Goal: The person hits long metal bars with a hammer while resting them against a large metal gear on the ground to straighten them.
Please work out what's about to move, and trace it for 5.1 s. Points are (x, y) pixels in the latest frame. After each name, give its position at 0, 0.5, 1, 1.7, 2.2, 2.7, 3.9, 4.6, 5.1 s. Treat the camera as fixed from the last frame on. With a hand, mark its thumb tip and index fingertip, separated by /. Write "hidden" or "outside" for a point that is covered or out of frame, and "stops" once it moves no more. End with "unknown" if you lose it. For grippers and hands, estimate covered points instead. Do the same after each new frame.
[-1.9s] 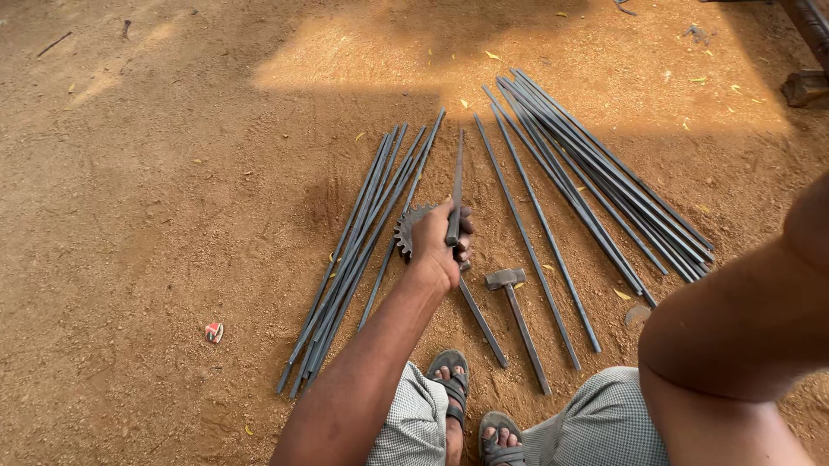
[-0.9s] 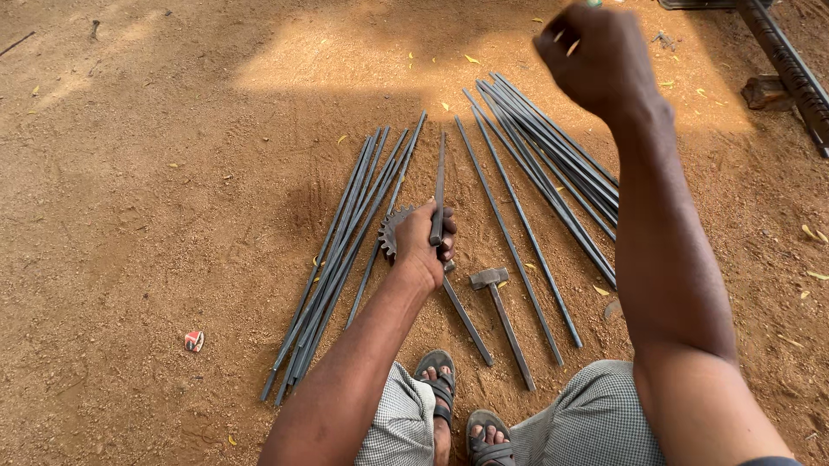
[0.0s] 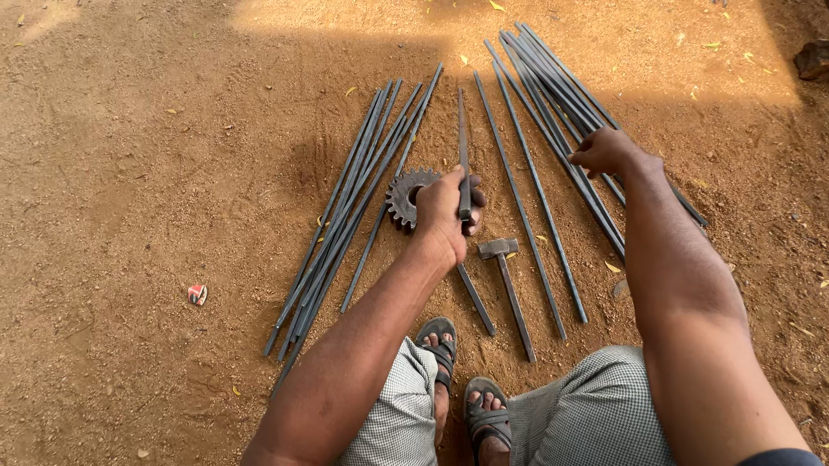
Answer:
long square metal bar: (464, 155) (459, 157) (456, 151) (455, 152) (455, 151) (458, 148) (459, 148) (458, 149) (441, 149)
left hand: (460, 172)/(476, 182) (457, 171)/(474, 180) (451, 165)/(477, 174) (451, 166)/(475, 175) (451, 166)/(476, 175) (452, 164)/(475, 173) (452, 164)/(475, 176) (454, 164)/(476, 175) (435, 166)/(457, 174)
right hand: (570, 163)/(577, 160) (567, 163)/(575, 159) (566, 162)/(573, 159) (564, 163)/(572, 163) (565, 164)/(574, 161) (565, 163)/(575, 161) (564, 164)/(574, 163) (565, 169)/(573, 167) (479, 278)/(491, 270)

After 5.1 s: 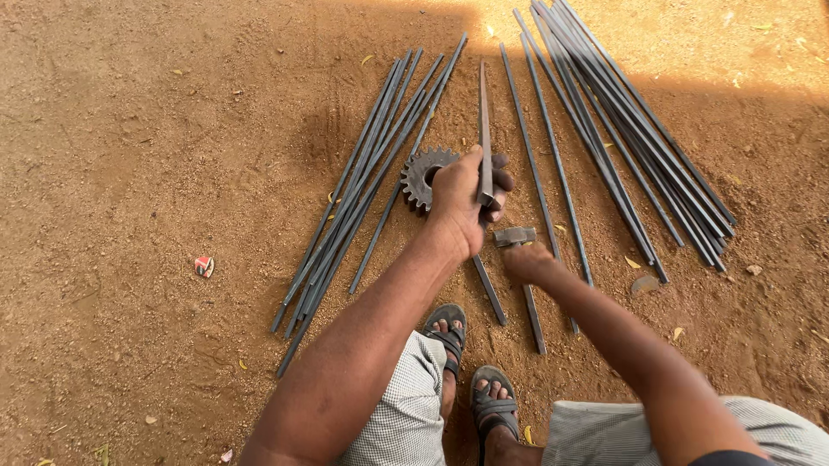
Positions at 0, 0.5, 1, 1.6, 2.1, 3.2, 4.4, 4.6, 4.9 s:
long square metal bar: (486, 133) (479, 133) (467, 133) (463, 135) (461, 135) (418, 182) (410, 218) (405, 221) (403, 246)
round-faced hammer with metal handle: (484, 277) (479, 273) (467, 271) (464, 271) (465, 269) (460, 240) (438, 152) (432, 162) (439, 159)
left hand: (477, 152)/(502, 163) (475, 148)/(500, 160) (463, 147)/(488, 159) (458, 149)/(481, 159) (458, 149)/(480, 159) (375, 297)/(376, 303) (365, 338)/(360, 335) (361, 335)/(359, 335) (354, 368)/(348, 367)
right hand: (501, 270)/(514, 262) (487, 303)/(499, 301) (478, 307)/(483, 298) (461, 297)/(480, 286) (475, 293)/(477, 287) (466, 270)/(470, 278) (451, 194)/(455, 197) (451, 199)/(455, 207) (450, 201)/(451, 207)

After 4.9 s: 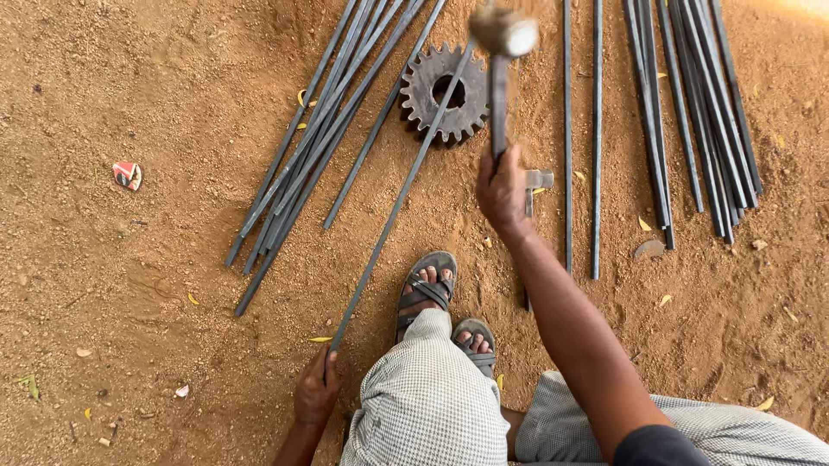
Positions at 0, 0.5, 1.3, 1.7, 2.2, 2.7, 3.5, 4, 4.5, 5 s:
long square metal bar: (403, 194) (420, 163) (424, 191) (441, 186) (403, 172) (419, 147) (437, 172) (477, 163) (471, 165) (490, 159)
round-faced hammer with metal handle: (499, 96) (485, 157) (458, 126) (460, 121) (474, 159) (498, 124) (481, 105) hidden hidden hidden
left hand: (335, 348)/(326, 340) (345, 335)/(343, 350) (385, 173)/(437, 198) (397, 151)/(448, 168) (380, 237)/(393, 236) (381, 252)/(372, 229) (419, 151)/(446, 168) (438, 110)/(477, 123) (438, 104)/(479, 134) (427, 103)/(472, 117)
right hand: (484, 151)/(482, 157) (482, 205)/(493, 211) (465, 209)/(474, 211) (461, 210)/(470, 212) (467, 204)/(477, 213) (470, 170)/(476, 172) (465, 200)/(473, 207) (461, 200)/(471, 205) stops

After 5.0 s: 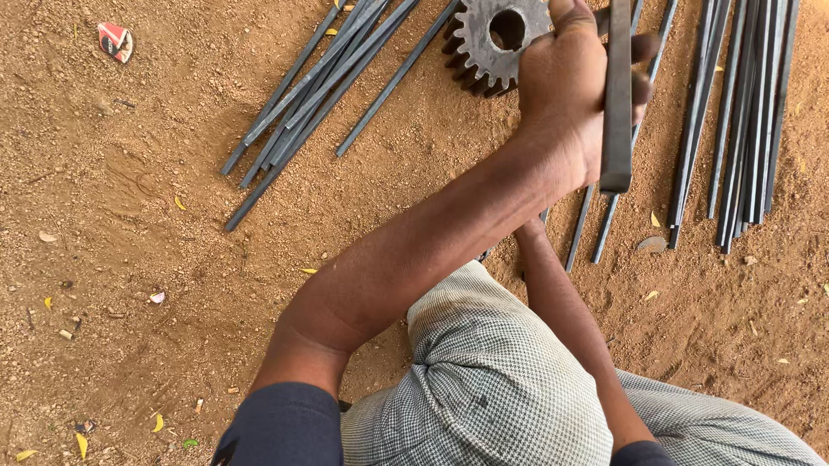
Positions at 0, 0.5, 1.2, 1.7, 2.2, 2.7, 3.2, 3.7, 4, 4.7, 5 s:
long square metal bar: (618, 93) (613, 97) (486, 82) (466, 104) (462, 111) (461, 117) (497, 124) (559, 126) (512, 135) (466, 91) (462, 100)
round-faced hammer with metal handle: hidden hidden (537, 100) (607, 33) (602, 22) (559, 91) (535, 103) (548, 69) (556, 46) (566, 61) (569, 48)
left hand: (565, 4)/(614, 35) (592, 22)/(615, 41) (428, 192)/(426, 172) (401, 210)/(405, 235) (389, 226)/(396, 249) (383, 238)/(387, 255) (474, 109)/(494, 158) (548, 25)/(569, 112) (526, 75)/(539, 84) (364, 243)/(361, 215) (365, 253)/(362, 220)
right hand: (503, 151)/(511, 157) (503, 152)/(512, 157) (516, 147)/(522, 164) (548, 108)/(548, 117) (552, 89)/(551, 105) (536, 140)/(535, 151) (519, 157)/(521, 165) (510, 158)/(517, 158) (507, 153)/(518, 150) (539, 125)/(538, 143) (538, 103)/(535, 111)

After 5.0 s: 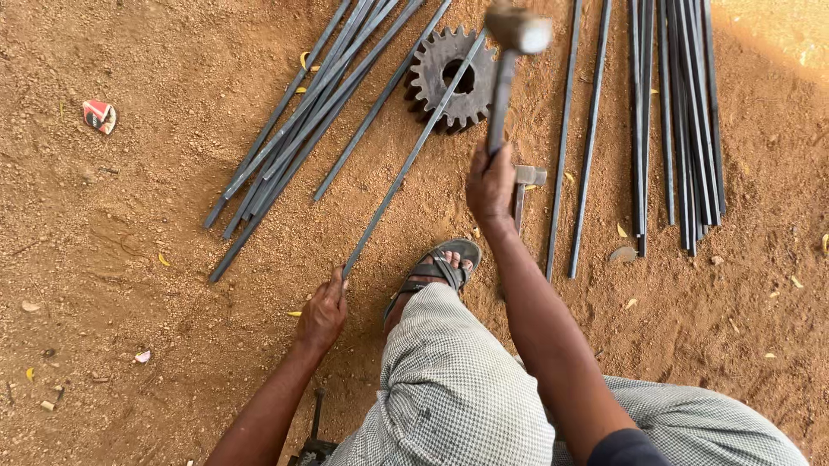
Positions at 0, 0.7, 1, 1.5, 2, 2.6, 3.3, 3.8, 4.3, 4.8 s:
long square metal bar: (420, 142) (419, 91) outside (395, 84) (403, 151) (441, 116) (385, 220) (388, 214) (400, 209) (402, 217)
round-faced hammer with metal handle: (501, 93) (503, 141) (512, 148) (517, 142) (508, 137) (506, 136) (546, 80) (508, 85) (539, 79) (518, 99)
left hand: (343, 290)/(337, 259) (351, 244)/(351, 238) outside (342, 87)/(367, 72) (381, 134)/(411, 128) (334, 260)/(325, 268) (295, 374)/(302, 384) (306, 355)/(304, 371) (317, 363)/(308, 366) (325, 374)/(317, 387)
right hand: (482, 141)/(482, 147) (494, 190)/(498, 199) (504, 193)/(506, 202) (506, 189)/(513, 200) (495, 181)/(499, 191) (494, 184)/(496, 194) (519, 141)/(519, 155) (500, 130)/(501, 141) (523, 124)/(520, 145) (506, 144)/(507, 158)

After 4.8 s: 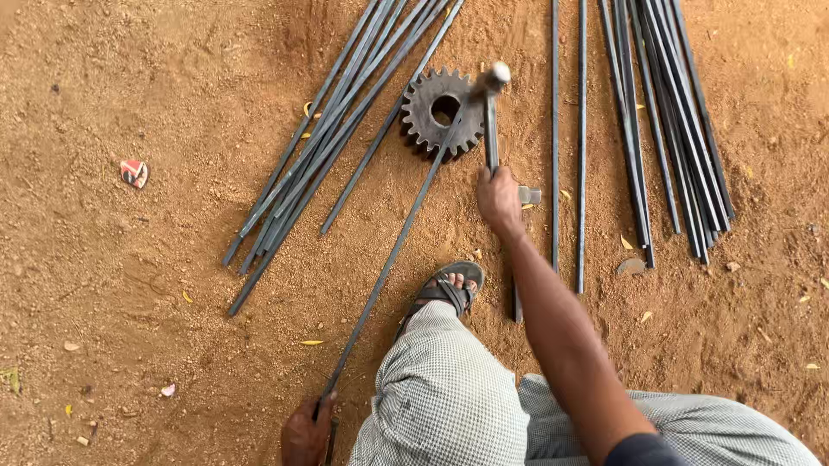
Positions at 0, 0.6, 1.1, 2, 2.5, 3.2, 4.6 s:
long square metal bar: (399, 242) (432, 184) (490, 172) (442, 177) (430, 125) (438, 117) (494, 124)
round-faced hammer with metal handle: (491, 127) (479, 169) (479, 121) (471, 125) (475, 144) (490, 100) hidden
left hand: (331, 396)/(324, 410) (409, 245)/(410, 259) (474, 145)/(497, 154) (434, 165)/(450, 180) (386, 216)/(384, 205) (395, 209)/(391, 187) (472, 90)/(492, 93)
right hand: (485, 167)/(488, 180) (477, 213)/(481, 223) (460, 219)/(471, 198) (458, 215)/(467, 207) (467, 195)/(473, 207) (481, 151)/(485, 163) (462, 207)/(475, 194)

